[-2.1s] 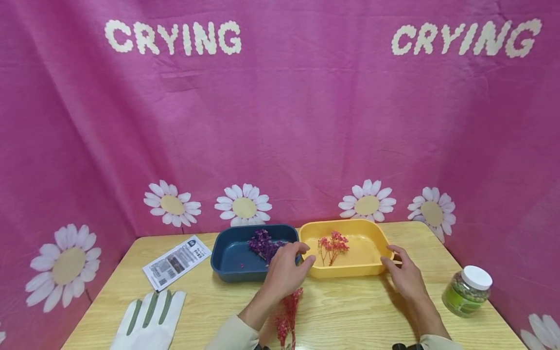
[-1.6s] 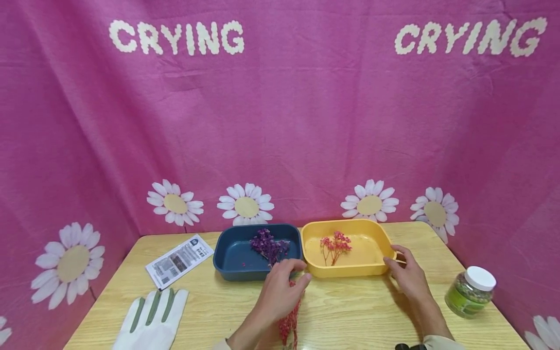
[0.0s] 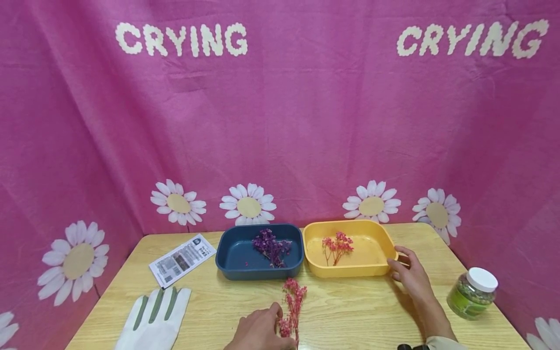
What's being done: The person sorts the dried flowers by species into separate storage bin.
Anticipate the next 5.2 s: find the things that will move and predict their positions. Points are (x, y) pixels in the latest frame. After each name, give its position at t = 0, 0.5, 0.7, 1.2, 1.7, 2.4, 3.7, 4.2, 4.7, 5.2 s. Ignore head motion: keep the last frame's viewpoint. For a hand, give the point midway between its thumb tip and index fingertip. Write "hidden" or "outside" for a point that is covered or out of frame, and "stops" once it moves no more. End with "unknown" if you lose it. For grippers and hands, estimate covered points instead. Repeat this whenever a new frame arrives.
small pink dried flower sprig: (286, 328) (282, 328) (280, 324) (278, 315) (287, 297) (309, 262) (333, 248) stops
left hand: (292, 326) (285, 327) (284, 322) (286, 311) (296, 292) (317, 258) (330, 231) (321, 245) (308, 267) (302, 279)

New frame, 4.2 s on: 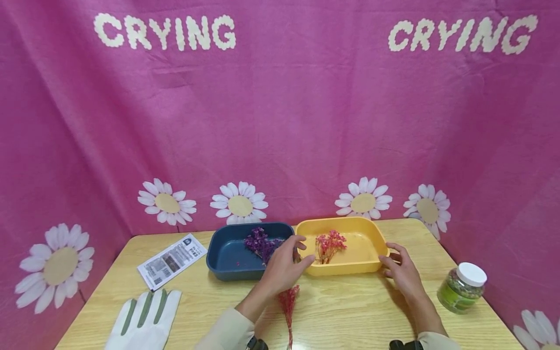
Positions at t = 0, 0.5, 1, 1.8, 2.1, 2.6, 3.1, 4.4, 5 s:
long pink dried flower sprig: (290, 300) (290, 300) (290, 300) (289, 298) (290, 299) (287, 300) (289, 300) (306, 251) (312, 232)
left hand: (313, 243) (301, 266) (295, 277) (296, 300) (295, 308) (287, 309) (286, 310) (308, 258) (314, 236)

